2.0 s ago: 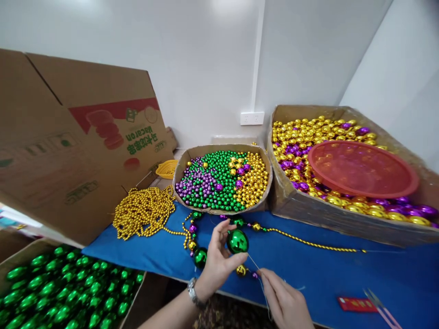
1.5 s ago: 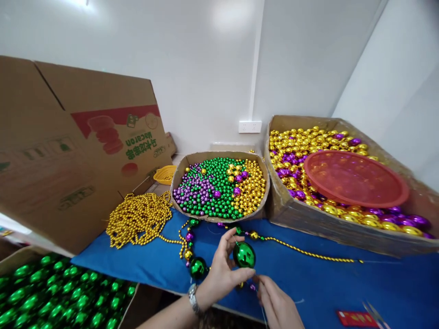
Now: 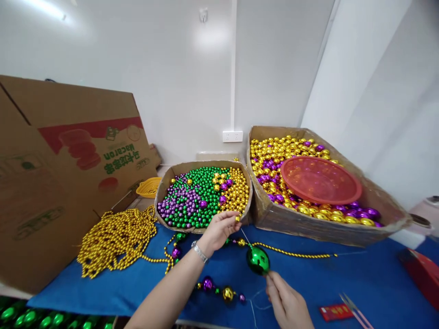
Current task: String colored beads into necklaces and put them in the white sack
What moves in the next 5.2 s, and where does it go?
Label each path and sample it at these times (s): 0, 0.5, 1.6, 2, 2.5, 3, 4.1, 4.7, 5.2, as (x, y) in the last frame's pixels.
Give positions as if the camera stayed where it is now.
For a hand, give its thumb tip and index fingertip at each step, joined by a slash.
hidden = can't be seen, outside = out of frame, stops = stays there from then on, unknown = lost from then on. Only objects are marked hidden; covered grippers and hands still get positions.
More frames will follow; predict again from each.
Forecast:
long thin beading needle: (247, 239) (289, 227) (261, 243) (251, 248) (250, 252) (249, 254) (255, 237) (246, 241) (242, 257)
large green bead: (257, 260) (300, 250) (272, 264) (262, 269) (260, 270) (260, 271) (259, 278) (263, 285) (257, 286)
small gold bead: (237, 218) outside hidden hidden hidden hidden hidden hidden hidden
small gold bead: hidden hidden hidden (239, 224) (239, 232) (241, 236) (262, 271) hidden hidden
medium purple bead: (203, 204) (203, 204) (203, 204) (203, 204) (203, 204) (203, 204) (203, 204) (207, 203) (221, 231)
left hand: (237, 217)/(240, 214) outside (238, 212)/(243, 208) (238, 220)/(241, 220) (239, 228)/(237, 229) (241, 233)/(239, 234) (231, 226)/(234, 225) (213, 206)/(212, 201) (218, 225)/(220, 221)
right hand: (270, 282)/(264, 281) (316, 272)/(306, 276) unknown

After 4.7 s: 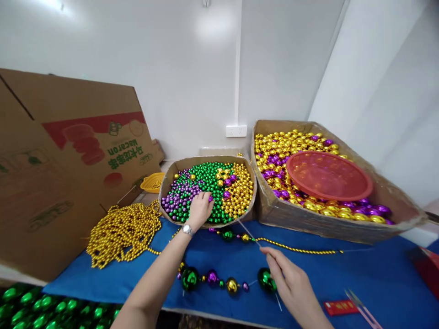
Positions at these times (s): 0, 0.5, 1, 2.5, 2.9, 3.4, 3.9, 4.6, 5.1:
long thin beading needle: (250, 236) (246, 252) (245, 260) (243, 244) (242, 242) (242, 245) (242, 246) (243, 243) (246, 229)
medium purple bead: (210, 198) (224, 226) (228, 229) (253, 258) (252, 256) (253, 259) (253, 260) (249, 253) (258, 249)
small green bead: hidden hidden hidden hidden (219, 211) (226, 225) (228, 225) (238, 233) (251, 239)
left hand: (216, 201)/(215, 196) (222, 221)/(224, 216) (226, 225)/(223, 224) (209, 207)/(211, 204) (216, 210)/(219, 208) (225, 222)/(227, 221) (225, 222)/(227, 220) (240, 233)/(236, 224) (221, 186)/(223, 181)
right hand: (269, 258)/(261, 251) (265, 274)/(258, 269) (266, 283)/(257, 276) (267, 275)/(261, 267) (266, 272)/(259, 266) (267, 274)/(259, 267) (268, 276)/(260, 267) (262, 271)/(251, 261) (266, 264)/(259, 258)

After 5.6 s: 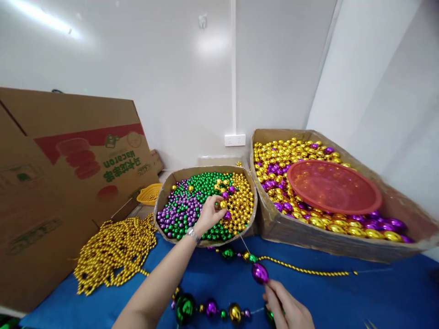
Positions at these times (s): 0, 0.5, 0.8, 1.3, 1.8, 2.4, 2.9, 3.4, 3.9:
long thin beading needle: (246, 248) (236, 255) (236, 257) (245, 274) hidden hidden (235, 250) (231, 256) (232, 256)
medium purple bead: (259, 273) (251, 281) (253, 285) (252, 286) (256, 293) (270, 290) (257, 290) (257, 294) (256, 285)
small green bead: (252, 259) (242, 265) (242, 268) (243, 269) (249, 276) (265, 273) (249, 274) (246, 278) (246, 273)
medium gold bead: (223, 205) (224, 234) (225, 238) (234, 257) (239, 265) (260, 258) (241, 260) (237, 265) (238, 263)
small light purple bead: hidden hidden hidden hidden hidden hidden (216, 230) (224, 250) hidden
left hand: (225, 209)/(224, 200) (219, 231)/(221, 227) (222, 237)/(222, 231) (239, 264)/(228, 238) (244, 277)/(236, 244) (201, 213)/(202, 209) (214, 227)/(217, 225) (222, 246)/(225, 243) (231, 252)/(230, 246)
right hand: (268, 292)/(262, 286) (265, 302)/(257, 293) (267, 307)/(259, 296) (263, 310)/(256, 300) (264, 302)/(259, 279) (277, 300)/(273, 279) (267, 302)/(262, 282) (268, 307)/(262, 285) (267, 297)/(259, 277)

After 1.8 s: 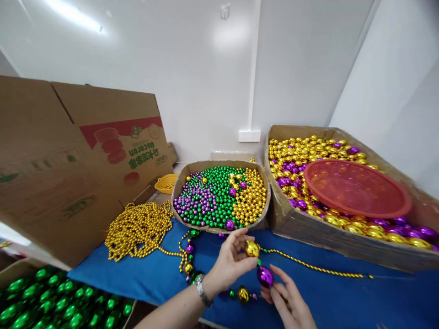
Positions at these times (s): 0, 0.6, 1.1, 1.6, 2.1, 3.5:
large green bead: (277, 297) (277, 297) (277, 297) (277, 297) (277, 297) (289, 311)
medium purple bead: (265, 277) (280, 276) (266, 274) (266, 278) (265, 270) (320, 317)
small green bead: (259, 262) (275, 261) (259, 260) (256, 263) (257, 259) hidden
medium gold bead: (252, 249) (270, 248) (252, 247) (248, 251) (249, 249) (334, 319)
small light purple bead: hidden hidden (229, 218) (237, 235) hidden hidden
multicolored bead necklace strand: (190, 249) (190, 249) (190, 249) (190, 249) (190, 249) (217, 262)
left hand: (256, 259)/(249, 231) (215, 202)/(215, 199) (228, 215)/(231, 213) (236, 231)/(239, 230) (245, 237)/(243, 232) (335, 262)/(333, 255)
right hand: (273, 285)/(268, 266) (286, 284)/(282, 267) (276, 285)/(271, 269) (276, 290)/(271, 271) (276, 281)/(269, 264) (335, 296)/(321, 289)

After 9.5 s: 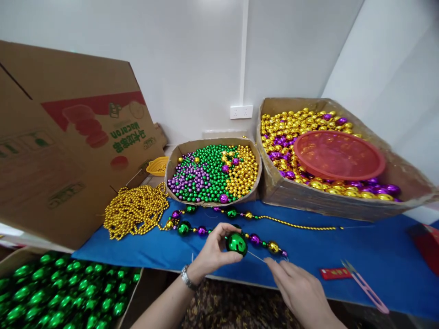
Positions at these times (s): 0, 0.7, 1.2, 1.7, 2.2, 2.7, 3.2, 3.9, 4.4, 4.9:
long thin beading needle: (255, 257) (250, 228) (259, 226) (261, 224) (263, 221) (266, 219) (275, 233) (289, 223) (278, 225) (263, 231)
large green bead: (236, 245) (264, 244) (273, 242) (275, 241) (276, 237) (280, 235) (284, 241) (296, 242) (292, 254) (285, 265)
small gold bead: hidden hidden hidden hidden hidden (257, 207) (276, 230) (298, 240) (293, 257) (286, 277)
medium purple bead: (224, 197) (224, 197) (224, 197) (224, 197) (224, 197) (224, 197) (224, 197) (224, 197) (234, 201) (247, 205)
left hand: (242, 257)/(237, 230) (232, 200)/(234, 196) (217, 183)/(220, 182) (226, 184)/(228, 183) (243, 184)/(246, 184) (256, 205)/(260, 202) (278, 229)/(277, 225) (287, 221)/(286, 225) (230, 196)/(231, 194) (245, 199)/(246, 197)
right hand: (282, 268)/(268, 259) (280, 263)/(271, 254) (288, 263)/(279, 253) (290, 259)/(280, 252) (291, 255)/(282, 249) (297, 254)/(285, 245) (301, 255)/(292, 245) (300, 240)/(292, 226) (296, 246)/(286, 241) (289, 256)/(276, 248)

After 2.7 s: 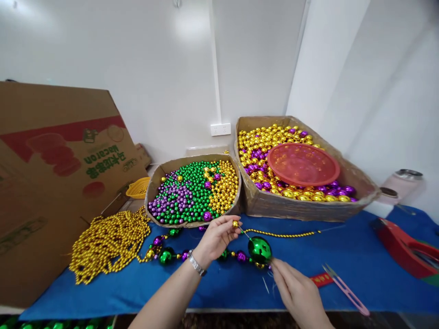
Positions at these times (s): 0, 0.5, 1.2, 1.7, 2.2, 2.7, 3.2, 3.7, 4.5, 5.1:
long thin beading needle: (246, 235) (258, 248) (268, 235) (259, 239) (245, 248) (247, 248) (255, 253) (256, 233) (247, 237) (252, 241)
large green bead: (260, 250) (267, 256) (277, 255) (274, 269) (267, 283) (269, 284) (267, 285) (275, 279) (270, 278) (273, 280)
small gold bead: (235, 224) (256, 246) (278, 253) (274, 272) (270, 296) (273, 298) (272, 298) (282, 300) stops
medium purple bead: (207, 216) (207, 216) (207, 216) (215, 219) (226, 223) (231, 226) (241, 239) (269, 250) (261, 252) (265, 254)
small green bead: hidden hidden hidden hidden hidden hidden hidden hidden (223, 212) (241, 226)
left hand: (234, 222)/(238, 218) (257, 244)/(257, 240) (264, 234)/(264, 238) (212, 214)/(213, 212) (223, 216)/(226, 215) (229, 222)/(230, 220) (244, 237)/(241, 229) (209, 199)/(210, 198) (221, 211)/(223, 209) (240, 222)/(238, 219)
right hand: (276, 268)/(266, 260) (283, 269)/(275, 259) (279, 253)/(272, 239) (276, 260)/(268, 255) (269, 272)/(259, 265) (271, 271)/(260, 264) (269, 269)/(260, 259) (280, 267)/(273, 257) (274, 267)/(265, 259) (279, 265)/(270, 258)

